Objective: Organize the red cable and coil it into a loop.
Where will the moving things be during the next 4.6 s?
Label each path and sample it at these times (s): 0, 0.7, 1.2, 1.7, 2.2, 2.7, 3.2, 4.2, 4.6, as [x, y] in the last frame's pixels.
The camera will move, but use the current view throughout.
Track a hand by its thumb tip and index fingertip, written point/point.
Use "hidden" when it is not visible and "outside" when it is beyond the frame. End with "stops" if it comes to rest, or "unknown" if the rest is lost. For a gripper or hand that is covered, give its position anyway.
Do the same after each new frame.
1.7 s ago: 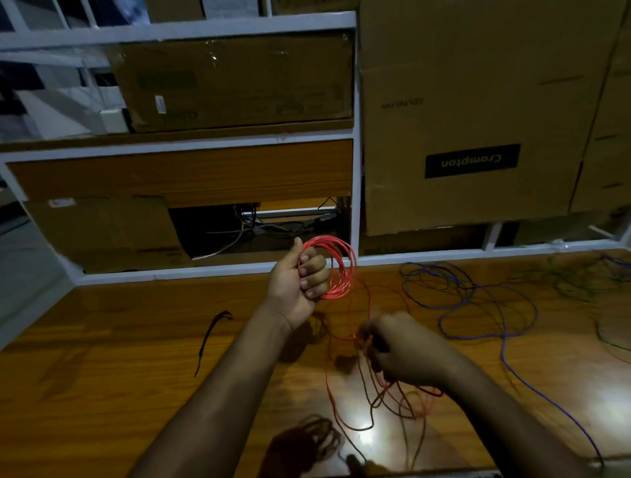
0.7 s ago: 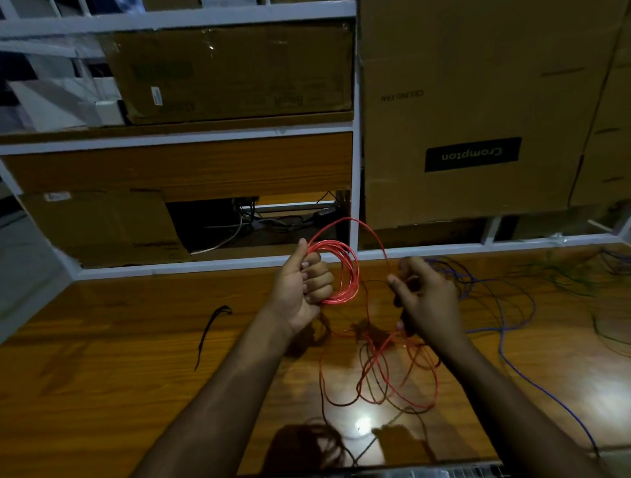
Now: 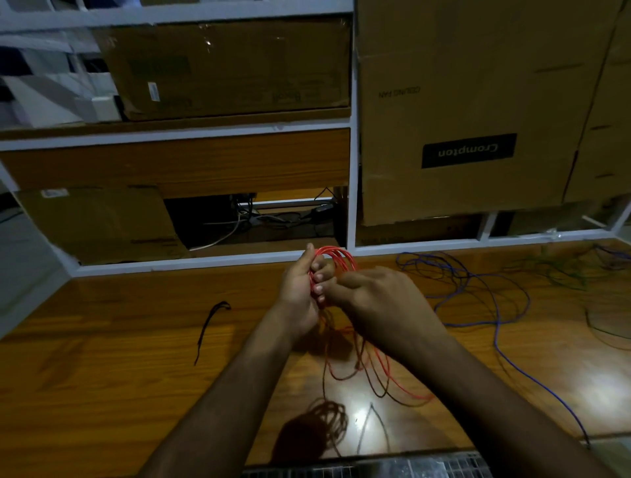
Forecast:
red cable: [340, 259] [353, 309] [352, 292] [328, 281] [323, 277] [320, 271] [317, 281] [322, 295] [312, 288]
left hand: [312, 244]/[326, 267] [336, 256]/[333, 283] [339, 247]/[337, 267] [313, 241]/[315, 258] [310, 241]/[308, 261] [308, 236]/[311, 252] [311, 250]/[311, 269] [318, 264]/[321, 282] [303, 253]/[303, 270]
right hand: [342, 315]/[328, 297] [364, 254]/[394, 248] [406, 252]/[393, 249] [389, 259]/[381, 255] [399, 275]/[401, 279] [411, 263]/[418, 258] [414, 276]/[441, 238] [382, 280]/[359, 259] [372, 295]/[365, 290]

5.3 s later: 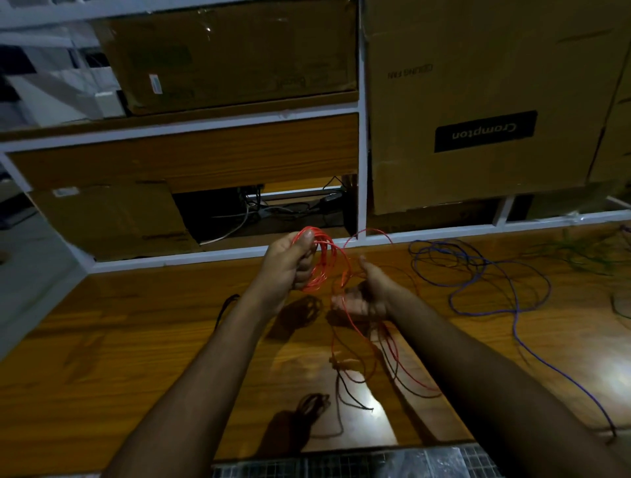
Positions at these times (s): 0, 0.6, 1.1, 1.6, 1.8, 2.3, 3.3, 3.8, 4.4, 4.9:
red cable: [324, 268] [298, 282] [299, 285] [290, 281] [294, 283] [299, 286] [328, 278] [338, 281] [333, 271] [332, 255]
left hand: [311, 232]/[308, 254] [282, 249]/[278, 269] [285, 252]/[286, 271] [276, 248]/[275, 267] [280, 251]/[279, 271] [284, 254]/[286, 271] [292, 240]/[295, 264] [310, 243]/[311, 268] [287, 236]/[286, 260] [289, 225]/[295, 245]
right hand: [356, 258]/[344, 288] [370, 248]/[371, 258] [420, 224]/[418, 241] [443, 251]/[435, 243] [439, 246]/[439, 243] [425, 230]/[412, 231] [394, 273]/[379, 288] [339, 286]/[345, 281] [350, 280]/[347, 309] [345, 331]/[347, 311]

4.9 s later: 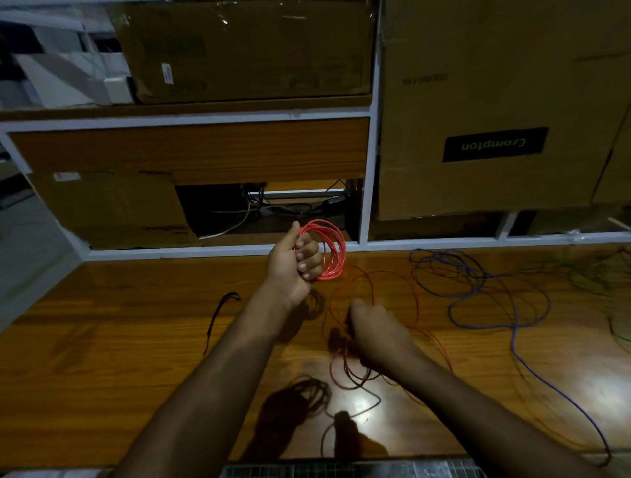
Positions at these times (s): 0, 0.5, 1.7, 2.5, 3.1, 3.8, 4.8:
red cable: [337, 259] [333, 259] [366, 303] [361, 283] [348, 297] [354, 295] [358, 293]
left hand: [295, 225]/[301, 247] [307, 238]/[316, 262] [331, 248]/[331, 279] [321, 236]/[323, 259] [307, 247]/[298, 270] [311, 243]/[312, 267] [308, 250]/[309, 273]
right hand: [346, 337]/[348, 316] [319, 315]/[301, 307] [364, 236]/[366, 237] [364, 234]/[354, 265] [400, 236]/[391, 260] [352, 276]/[342, 284] [395, 237]/[360, 253]

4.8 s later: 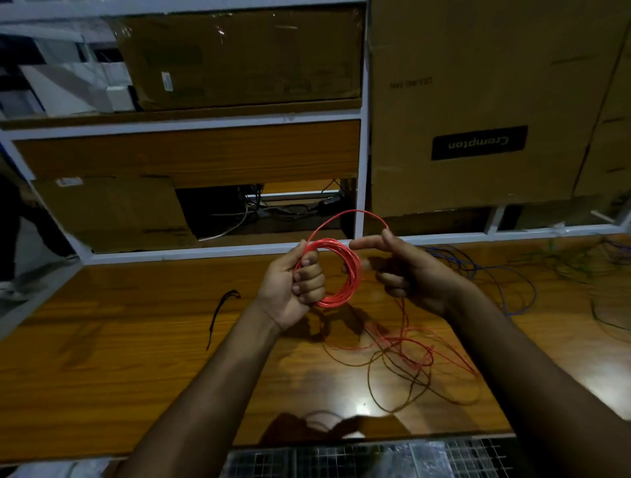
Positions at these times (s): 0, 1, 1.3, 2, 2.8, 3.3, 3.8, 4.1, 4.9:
red cable: [352, 280] [354, 259] [339, 239] [360, 285] [343, 270] [348, 275] [331, 266] [331, 270] [336, 282]
left hand: [305, 243]/[305, 263] [311, 227]/[314, 243] [319, 233]/[335, 252] [333, 230]/[334, 252] [303, 229]/[301, 251] [309, 232]/[306, 253] [290, 225]/[287, 246] [292, 229]/[290, 252] [299, 239]/[298, 264]
right hand: [384, 227]/[352, 244] [352, 343]/[343, 340] [326, 273]/[310, 247] [339, 228]/[362, 236] [382, 265]/[379, 252] [403, 261]/[395, 256] [391, 261]/[381, 249] [407, 267]/[390, 270] [363, 361]/[362, 363]

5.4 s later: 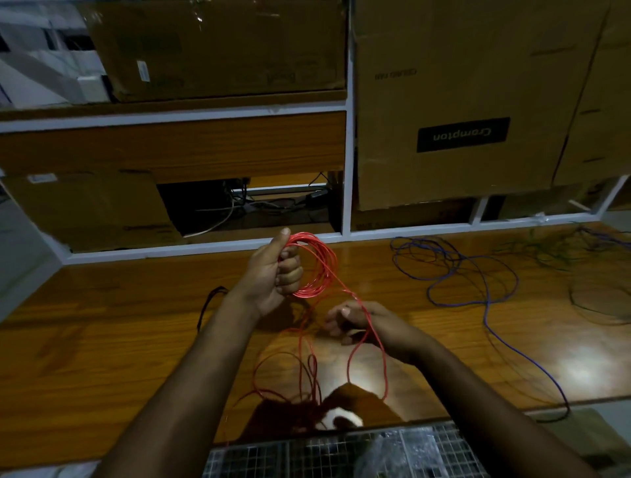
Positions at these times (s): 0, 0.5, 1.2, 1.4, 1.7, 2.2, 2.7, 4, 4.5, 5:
red cable: [326, 272] [330, 257] [324, 261] [337, 259] [334, 259] [321, 263] [325, 255] [322, 252] [324, 255] [315, 261]
left hand: [286, 230]/[284, 256] [289, 217]/[287, 243] [292, 225]/[290, 250] [300, 221]/[296, 247] [298, 220]/[295, 245] [293, 227]/[291, 254] [294, 218]/[288, 242] [286, 214]/[283, 240] [288, 219]/[288, 244] [282, 228]/[286, 250]
right hand: [342, 311]/[329, 319] [301, 329]/[297, 314] [437, 223]/[427, 205] [399, 256]/[382, 254] [347, 310]/[342, 318] [414, 228]/[399, 219] [369, 284]/[357, 288] [370, 300]/[362, 305] unknown

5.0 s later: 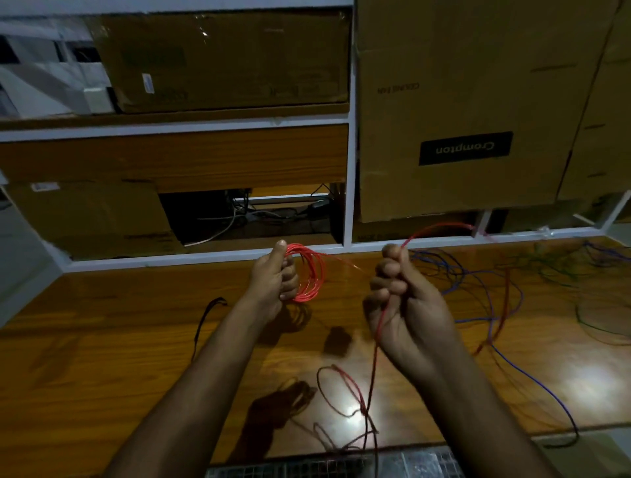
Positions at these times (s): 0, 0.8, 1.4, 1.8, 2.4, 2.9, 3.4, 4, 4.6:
red cable: [314, 277] [322, 273] [323, 278] [346, 301] [326, 246] [334, 299] [360, 288] [337, 260] [356, 291]
left hand: [282, 241]/[285, 264] [283, 234]/[284, 260] [286, 238]/[289, 263] [309, 252]/[306, 282] [277, 217]/[280, 239] [319, 238]/[326, 265] [320, 243]/[314, 271] [290, 230]/[295, 251] [320, 242]/[342, 259]
right hand: [396, 250]/[389, 253] [365, 307]/[364, 279] [322, 311]/[314, 325] [374, 242]/[362, 245] [384, 358]/[365, 338] [331, 284]/[316, 274] [348, 242]/[376, 261] [368, 338]/[360, 322] [328, 250]/[327, 229]

